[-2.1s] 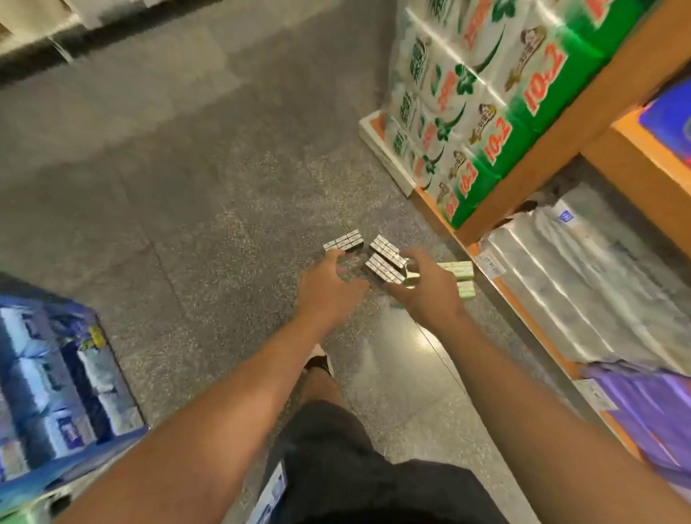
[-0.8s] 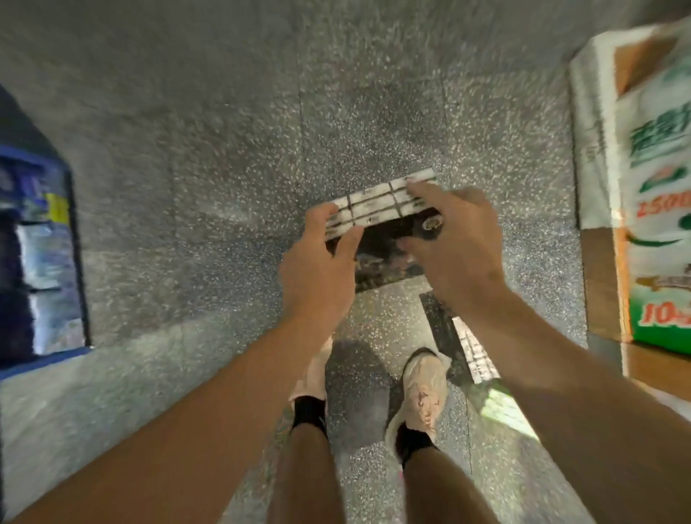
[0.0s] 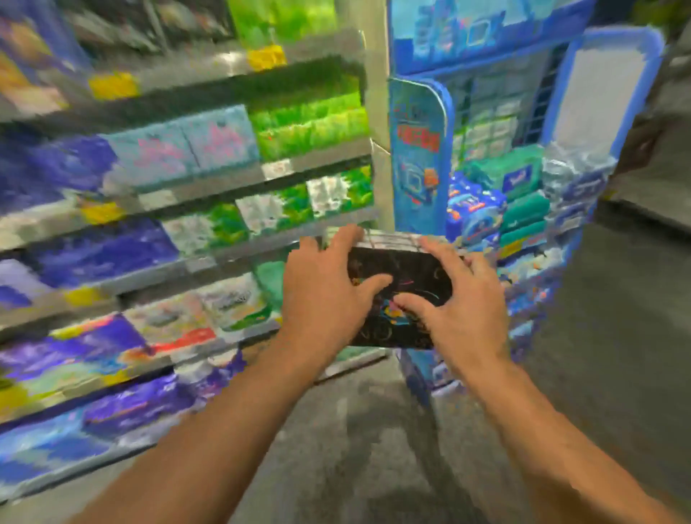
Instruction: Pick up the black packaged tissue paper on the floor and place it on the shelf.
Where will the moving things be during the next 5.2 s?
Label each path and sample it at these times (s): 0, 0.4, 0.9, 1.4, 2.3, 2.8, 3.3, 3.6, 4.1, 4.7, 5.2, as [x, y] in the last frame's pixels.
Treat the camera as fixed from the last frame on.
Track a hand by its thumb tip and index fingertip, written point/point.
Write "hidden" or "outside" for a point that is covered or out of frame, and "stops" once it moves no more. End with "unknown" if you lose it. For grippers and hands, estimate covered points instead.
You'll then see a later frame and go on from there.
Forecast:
black PINO tissue pack: [389, 290] [201, 141] [131, 23] [121, 34] [115, 31] stops
left hand: [391, 274]/[362, 234] [173, 146]/[138, 84] [109, 13]/outside [101, 25]/outside [101, 29]/outside [177, 97]/[159, 74] [331, 283]/[341, 261] outside unknown
right hand: [394, 299]/[420, 242] [203, 141]/[202, 77] [131, 13]/outside [125, 24]/outside [113, 34]/outside [198, 97]/[203, 65] [346, 312]/[387, 300] outside unknown

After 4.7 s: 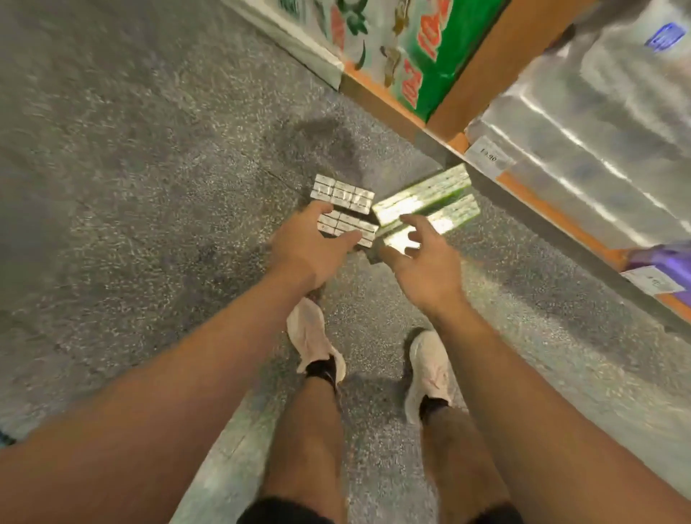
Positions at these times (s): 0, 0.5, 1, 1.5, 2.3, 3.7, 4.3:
black PINO tissue pack: [348, 228] [345, 225] [270, 153] hidden hidden hidden hidden
left hand: [361, 229]/[334, 206] [341, 227]/[326, 205] [258, 134]/[220, 114] unknown
right hand: [376, 242]/[400, 215] [344, 240]/[361, 218] [292, 178]/[296, 123] unknown

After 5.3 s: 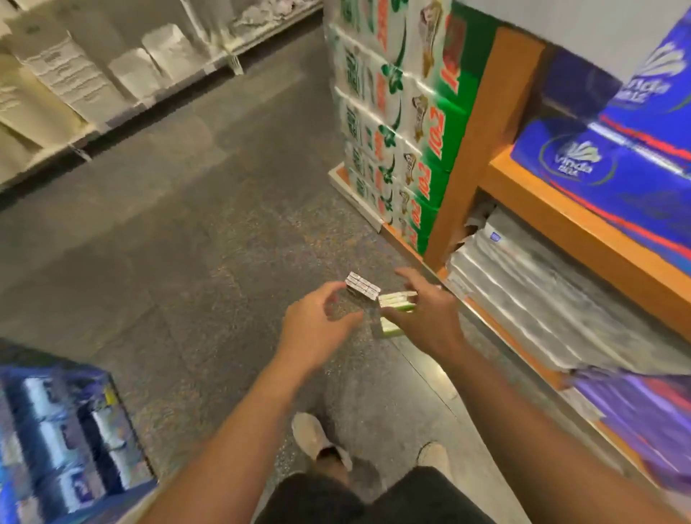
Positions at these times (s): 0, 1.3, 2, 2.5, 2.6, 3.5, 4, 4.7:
black PINO tissue pack: [363, 287] [347, 256] [22, 162] hidden hidden hidden hidden hidden
left hand: [365, 310]/[351, 280] [346, 259]/[341, 248] outside unknown
right hand: [378, 313]/[393, 273] [359, 267]/[362, 257] [69, 139]/[72, 120] unknown

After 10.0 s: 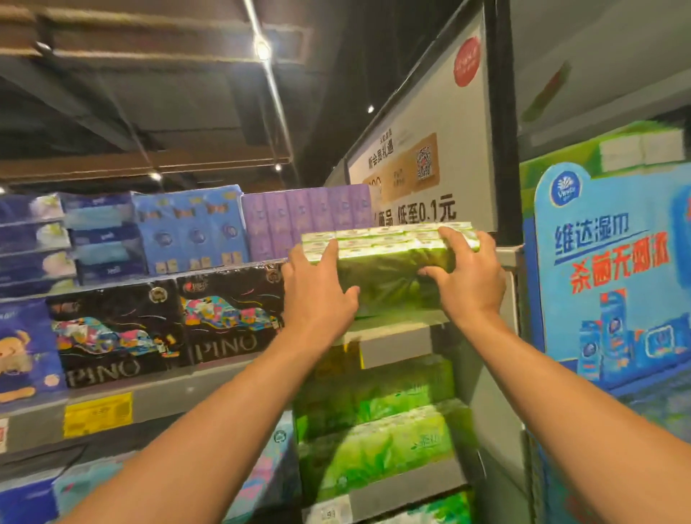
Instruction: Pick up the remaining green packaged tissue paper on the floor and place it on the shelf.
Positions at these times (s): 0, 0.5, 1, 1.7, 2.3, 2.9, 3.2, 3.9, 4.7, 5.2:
green tissue pack: [389, 272] [367, 290] [359, 290] [359, 282] stops
left hand: [357, 285]/[332, 238] [356, 312]/[351, 290] [354, 311]/[343, 285] [530, 523]/[504, 471] unknown
right hand: [423, 266]/[443, 230] [381, 288]/[406, 239] [376, 302]/[401, 241] outside/[614, 501] unknown

